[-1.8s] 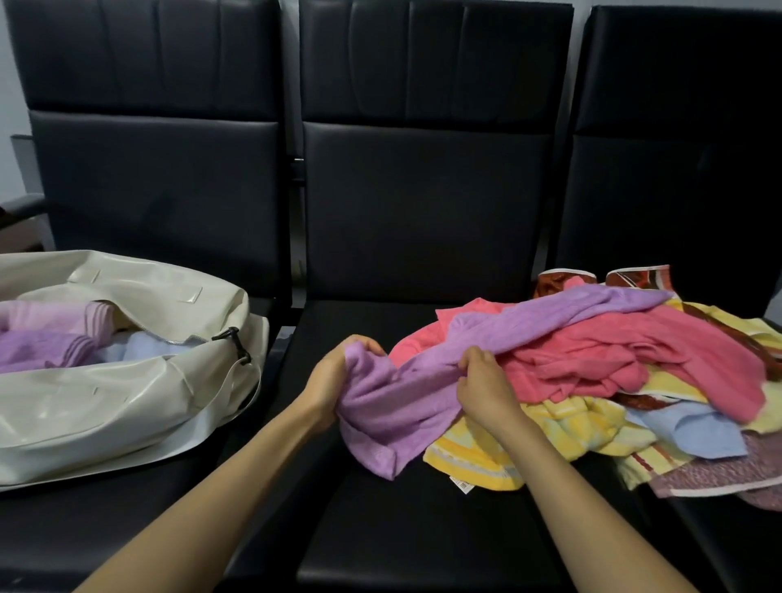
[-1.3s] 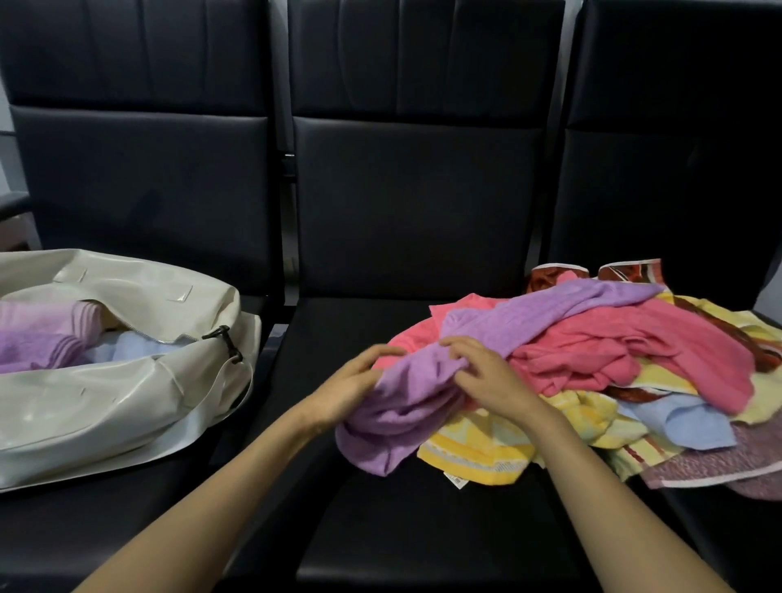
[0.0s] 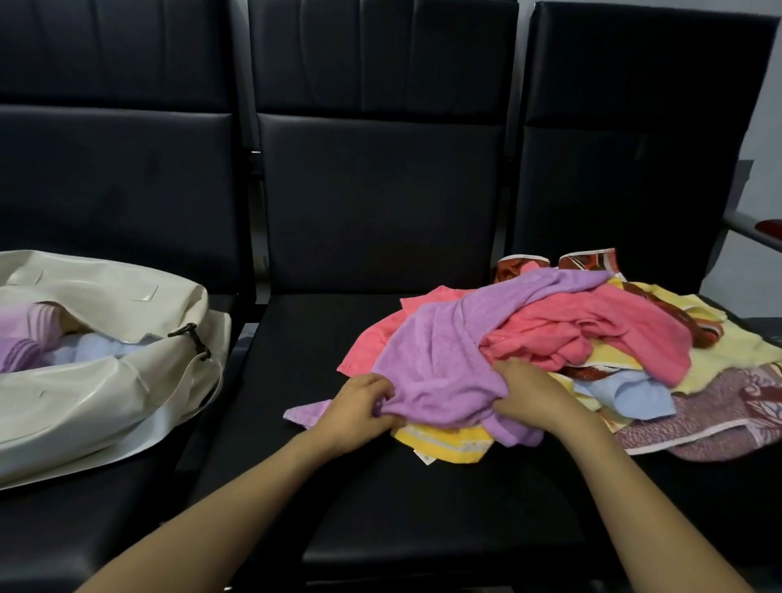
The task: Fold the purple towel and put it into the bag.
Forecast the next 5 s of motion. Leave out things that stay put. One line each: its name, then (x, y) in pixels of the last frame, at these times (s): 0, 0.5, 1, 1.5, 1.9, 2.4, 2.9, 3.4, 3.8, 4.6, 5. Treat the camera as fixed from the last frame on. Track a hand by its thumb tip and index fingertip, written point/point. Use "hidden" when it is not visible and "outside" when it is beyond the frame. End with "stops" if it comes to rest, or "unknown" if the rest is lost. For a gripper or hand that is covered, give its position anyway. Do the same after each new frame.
purple towel: (446, 355) (450, 343) (450, 345) (449, 343) (452, 347) (416, 367) (420, 360) (416, 343) (411, 305) (386, 277) (383, 327)
left hand: (407, 420)/(389, 406) (388, 401)/(391, 365) (384, 384)/(365, 359) (364, 363)/(369, 348) (394, 386)/(405, 343) (356, 404)/(351, 362) (355, 393)/(362, 385) (368, 355)/(379, 319) (339, 262)/(312, 252) (276, 181)/(280, 175) (305, 332)/(301, 325)
right hand: (493, 396)/(489, 379) (461, 395)/(462, 384) (477, 385)/(493, 355) (458, 387)/(470, 379) (486, 372)/(490, 365) (456, 426)/(444, 385) (449, 400)/(447, 385) (485, 377)/(507, 357) (534, 300)/(551, 294) (497, 188)/(492, 172) (465, 347)/(463, 333)

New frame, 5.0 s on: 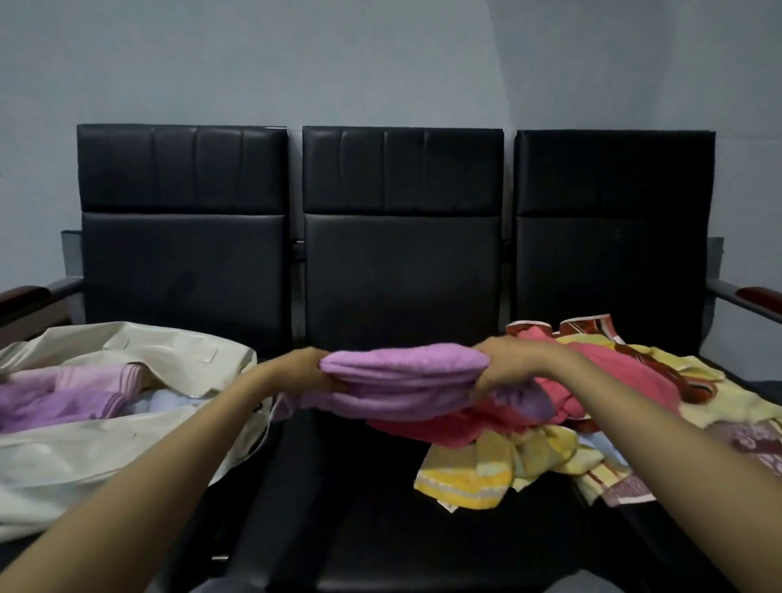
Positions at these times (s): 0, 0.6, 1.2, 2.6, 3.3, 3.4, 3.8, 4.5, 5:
purple towel: (406, 380) (407, 480) (399, 474) (404, 469) (405, 481) (404, 480) (405, 476) (409, 403) (410, 337)
left hand: (345, 384)/(340, 379) (403, 445)/(385, 463) (406, 438)/(395, 427) (332, 407)/(329, 414) (313, 415)/(301, 414) (314, 415)/(303, 416) (312, 423)/(305, 431) (298, 316)/(299, 311) (272, 227)/(267, 202)
right hand: (473, 396)/(471, 385) (434, 461)/(431, 453) (433, 427)/(434, 425) (472, 400)/(478, 407) (453, 394)/(464, 394) (449, 399)/(460, 395) (439, 401)/(450, 400) (505, 323)/(505, 315) (554, 247)/(544, 237)

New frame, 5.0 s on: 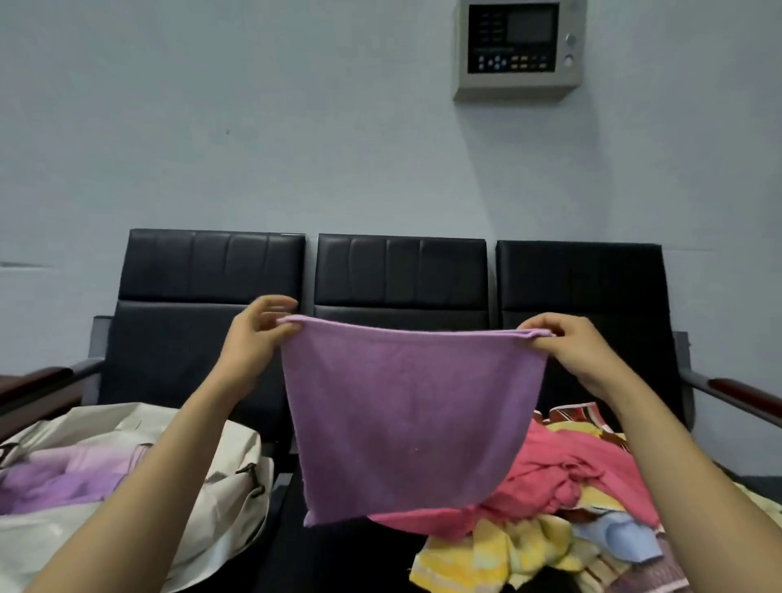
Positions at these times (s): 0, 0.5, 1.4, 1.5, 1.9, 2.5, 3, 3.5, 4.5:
purple towel: (409, 418) (407, 443) (401, 558) (402, 553) (394, 547) stops
left hand: (300, 324)/(299, 305) (301, 329)/(302, 330) (300, 502)/(296, 511) (301, 493)/(296, 501) (300, 489)/(297, 494) (416, 511)/(419, 526) (417, 506)/(418, 521) (410, 517)/(409, 521) (403, 487)/(417, 508)
right hand: (524, 344)/(515, 336) (501, 320)/(495, 330) (481, 493)/(480, 507) (474, 483)/(477, 496) (454, 468)/(461, 483) (421, 511)/(419, 514) (454, 536)/(443, 519) (445, 505)/(428, 494) (411, 536)/(416, 515)

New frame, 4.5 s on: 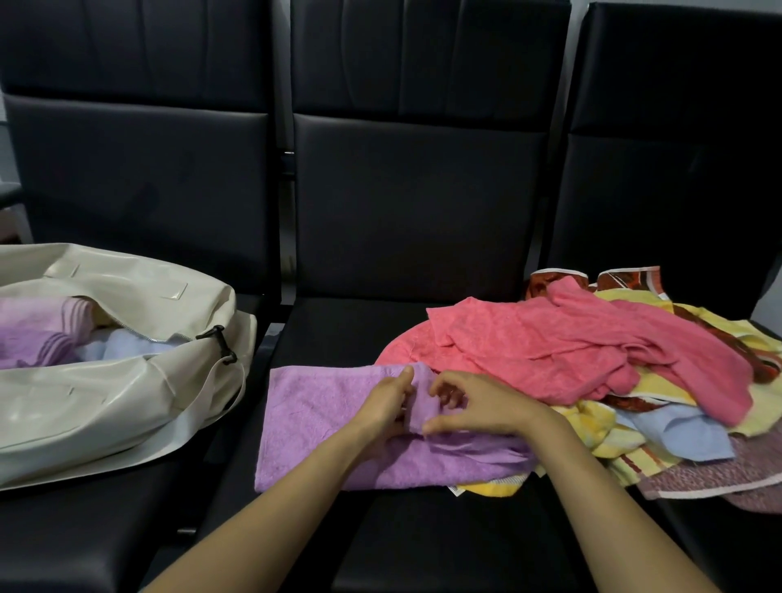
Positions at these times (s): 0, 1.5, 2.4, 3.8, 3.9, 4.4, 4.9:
purple towel: (393, 434) (394, 426) (405, 426) (438, 411) (442, 415) (446, 412) (411, 368)
left hand: (411, 365)/(428, 389) (303, 381)/(295, 379) (324, 386)/(286, 384) (380, 387)/(357, 375) (385, 391)/(363, 390) (426, 379)/(429, 380) (375, 322)/(399, 320)
right hand: (420, 427)/(427, 398) (476, 362)/(475, 363) (421, 384)/(419, 361) (470, 368)/(466, 329) (474, 381)/(473, 343) (474, 371)/(481, 347) (458, 344)/(439, 351)

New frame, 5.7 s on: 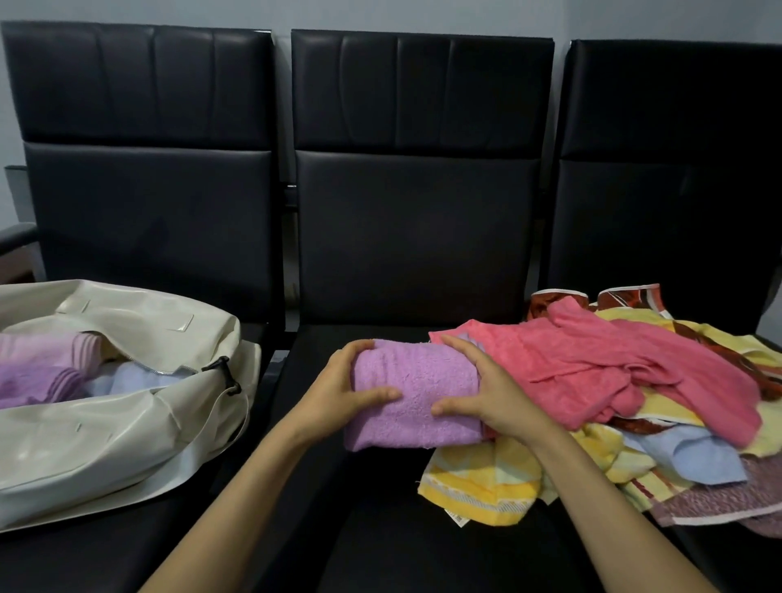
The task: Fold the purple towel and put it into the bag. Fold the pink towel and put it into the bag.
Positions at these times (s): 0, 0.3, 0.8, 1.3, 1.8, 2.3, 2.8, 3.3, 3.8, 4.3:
purple towel: (413, 394) (420, 383) (410, 382) (385, 368) (171, 302) (96, 376) (141, 329) (165, 334) (160, 336) (149, 338)
left hand: (397, 384)/(379, 342) (381, 395)/(377, 344) (371, 396)/(359, 368) (335, 358)/(341, 358) (127, 327)/(130, 298) (48, 375)/(67, 366) (111, 327)/(122, 336) (138, 342)/(132, 333) (153, 352)/(164, 337) (270, 343)/(284, 337)
right hand: (425, 409)/(436, 336) (455, 396)/(451, 340) (456, 392)/(451, 358) (431, 361)/(423, 349) (219, 315)/(207, 293) (132, 367)/(142, 361) (167, 326)/(159, 311) (193, 332)/(199, 318) (172, 342)/(186, 327) (357, 323)/(352, 315)

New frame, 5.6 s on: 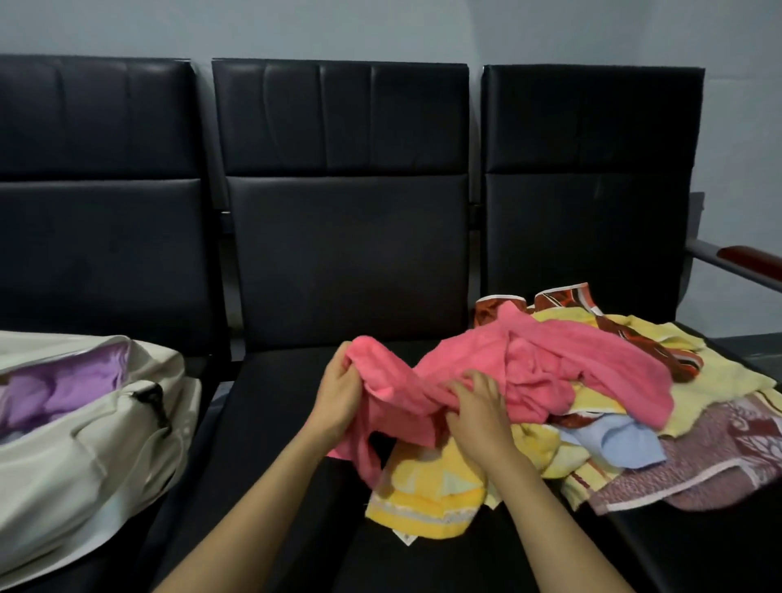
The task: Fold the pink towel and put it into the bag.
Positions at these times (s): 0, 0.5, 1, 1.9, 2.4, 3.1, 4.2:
pink towel: (401, 394) (351, 457) (359, 396) (372, 413) (383, 400) (387, 389) (382, 399)
left hand: (363, 359)/(373, 362) (289, 400)/(279, 414) (276, 426)/(270, 421) (319, 494)/(317, 472) (333, 407)/(323, 413) (315, 433)/(322, 425) (348, 460)/(338, 428)
right hand: (451, 409)/(441, 379) (368, 488)/(379, 414) (394, 383)/(392, 373) (368, 476)/(379, 453) (386, 387)/(402, 407) (405, 430)/(397, 415) (422, 433)/(407, 422)

